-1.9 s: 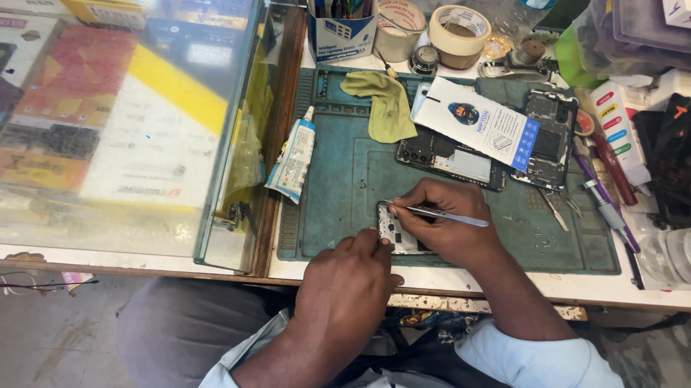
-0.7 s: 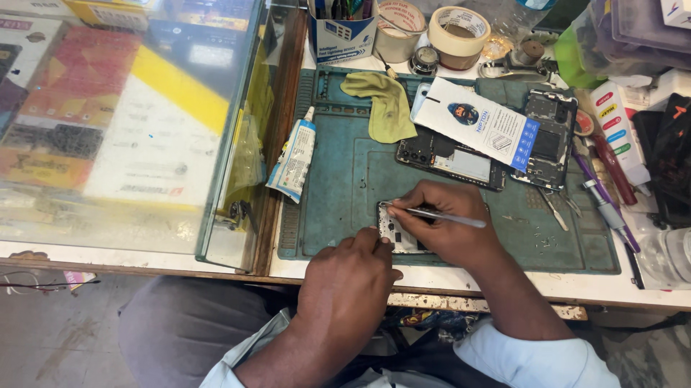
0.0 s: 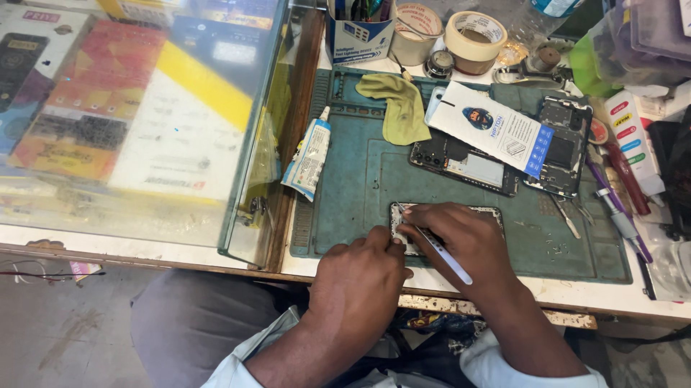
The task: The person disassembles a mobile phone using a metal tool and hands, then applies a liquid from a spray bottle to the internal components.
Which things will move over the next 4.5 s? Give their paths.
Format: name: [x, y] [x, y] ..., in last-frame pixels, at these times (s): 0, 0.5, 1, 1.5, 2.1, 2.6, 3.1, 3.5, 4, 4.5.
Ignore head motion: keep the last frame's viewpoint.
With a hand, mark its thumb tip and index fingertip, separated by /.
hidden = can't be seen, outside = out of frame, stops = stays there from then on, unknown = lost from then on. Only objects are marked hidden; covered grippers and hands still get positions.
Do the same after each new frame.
metal tweezers: [437, 248] [411, 331] [460, 285] [453, 280] [479, 296] [545, 295] [579, 306] [548, 333] [573, 334] [508, 280]
silver and black phone frame: [445, 231] [430, 291] [474, 254] [463, 250] [460, 266] [464, 266] [466, 274] [467, 277] [487, 276] [484, 267]
left hand: [402, 278]/[390, 262] [373, 360]/[356, 332] [428, 319]/[409, 289] [418, 320]/[396, 294] [411, 333]/[392, 311] [416, 328]/[395, 313] [419, 335]/[397, 313] [458, 314]/[438, 288] [406, 245]/[410, 235] [440, 289]/[408, 233]
right hand: [408, 232]/[410, 220] [386, 308]/[382, 286] [426, 254]/[433, 248] [421, 247]/[432, 244] [446, 264]/[461, 260] [510, 266]/[524, 259] [537, 267]/[548, 263] [503, 311]/[521, 307] [519, 307]/[532, 298] [462, 259]/[469, 243]

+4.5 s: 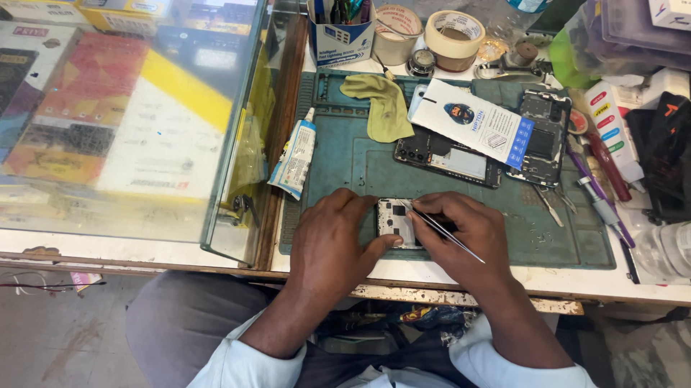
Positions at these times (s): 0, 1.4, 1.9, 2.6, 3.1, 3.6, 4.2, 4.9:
metal tweezers: [446, 233] [448, 235] [451, 234] [444, 239] [459, 240] [470, 239] [461, 238] [483, 234]
silver and black phone frame: [431, 225] [420, 219] stops
left hand: [395, 242]/[372, 201] [384, 238]/[364, 195] [385, 238]/[366, 194] [386, 236]/[365, 193] [381, 236]/[360, 193] [385, 238]/[363, 194] stops
right hand: [412, 219]/[418, 206] [422, 214]/[432, 210] [421, 215]/[434, 208] [422, 213]/[431, 211] [438, 215]/[447, 212] [443, 214]/[454, 212] [441, 210]/[452, 210] [456, 210]/[464, 208]

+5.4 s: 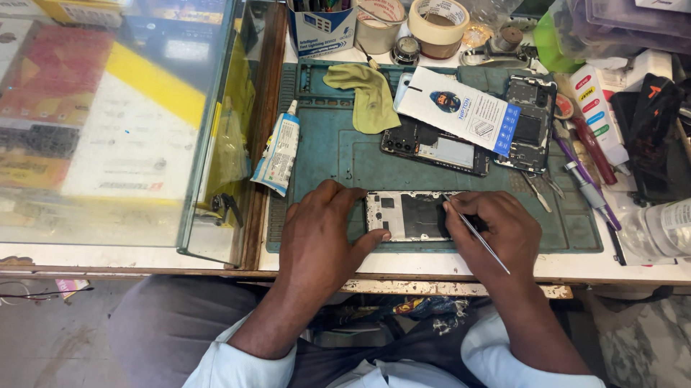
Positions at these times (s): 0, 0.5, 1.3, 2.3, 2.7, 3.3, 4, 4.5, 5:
metal tweezers: [476, 234] [485, 233] [484, 235] [486, 233] [484, 234] [476, 277] [534, 225] [532, 222] [518, 214]
silver and black phone frame: [418, 216] [419, 217] [424, 216] [424, 216] [425, 216] [436, 217] [443, 212] [440, 205] [438, 200]
left hand: [382, 237]/[359, 192] [384, 237]/[361, 192] [389, 236]/[366, 191] [388, 237]/[365, 193] [389, 238]/[365, 195] [422, 224]/[418, 220] [426, 238]/[393, 173] [425, 235]/[394, 177] [422, 231]/[394, 175]
right hand: [450, 208]/[461, 208] [456, 207]/[466, 207] [460, 206]/[471, 208] [459, 208]/[471, 204] [456, 209]/[464, 207] [429, 247]/[446, 243] [492, 203]/[499, 194] [492, 197]/[499, 194] [482, 191]/[491, 187]

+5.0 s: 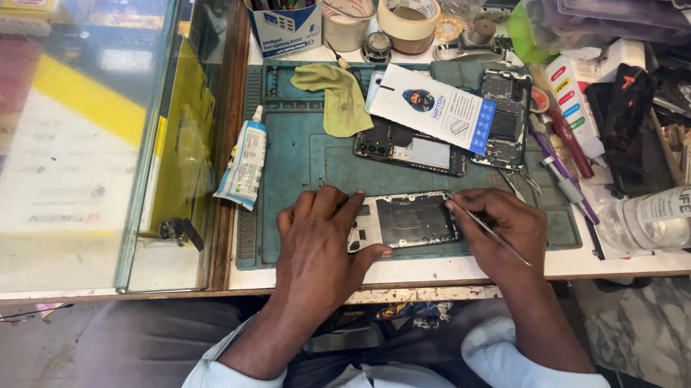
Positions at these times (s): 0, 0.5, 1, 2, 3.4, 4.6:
metal tweezers: [488, 230] [489, 239] [487, 227] [489, 231] [482, 217] [526, 225]
silver and black phone frame: [404, 221] [402, 223] [402, 219] hidden [395, 231] [396, 233]
right hand: [451, 206]/[460, 202] [456, 211]/[462, 208] [448, 204]/[455, 198] [451, 205]/[458, 201] [447, 192]/[457, 190] [483, 187]/[482, 188]

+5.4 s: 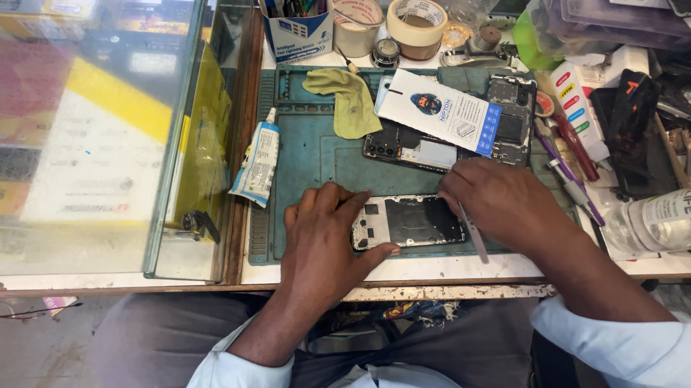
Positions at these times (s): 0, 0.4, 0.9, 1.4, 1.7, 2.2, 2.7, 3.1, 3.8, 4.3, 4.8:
metal tweezers: [470, 224] [530, 214] [496, 227] [483, 224] [480, 225] [486, 227] [483, 230] [495, 236] [471, 235] [455, 210] [446, 216]
left hand: [393, 253]/[366, 193] [392, 252]/[364, 193] [395, 250]/[365, 190] [395, 247]/[365, 190] [396, 246]/[367, 188] [398, 251]/[368, 192] [398, 251]/[370, 192] [402, 253]/[369, 189] [361, 217]/[356, 206] [387, 255]/[358, 194] [382, 255]/[355, 193]
right hand: [448, 200]/[453, 190] [474, 182]/[483, 182] [464, 217]/[466, 193] [455, 217]/[454, 202] [452, 215]/[452, 206] [457, 216]/[458, 206] [456, 216]/[458, 207] [462, 221]/[467, 212] [440, 236]/[443, 217] [420, 208]/[425, 204] [416, 209]/[424, 207]

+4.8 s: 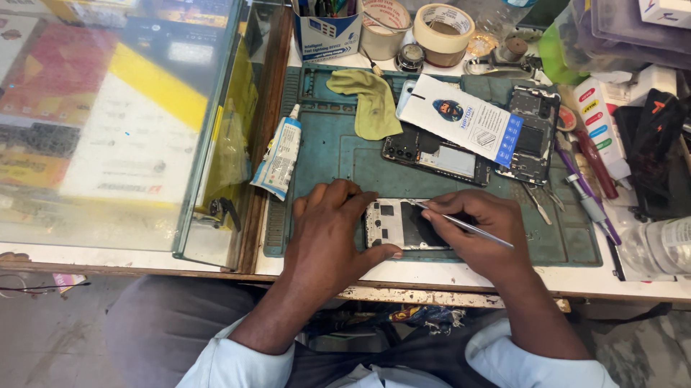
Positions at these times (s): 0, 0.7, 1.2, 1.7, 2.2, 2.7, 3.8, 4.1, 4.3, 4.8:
metal tweezers: [461, 223] [456, 225] [445, 220] [460, 224] [463, 228] [468, 227] [453, 221] [496, 215] [497, 212] [513, 213]
left hand: [395, 256]/[372, 194] [389, 260]/[363, 195] [385, 260]/[365, 196] [381, 260]/[362, 198] stops
right hand: [431, 214]/[439, 213] [425, 217]/[431, 211] [412, 213]/[422, 212] [420, 212]/[430, 213] [420, 212]/[432, 213] [426, 213]/[438, 212] [414, 211]/[423, 210] [447, 201]/[457, 200] [449, 199]/[458, 199] [461, 192]/[468, 191]

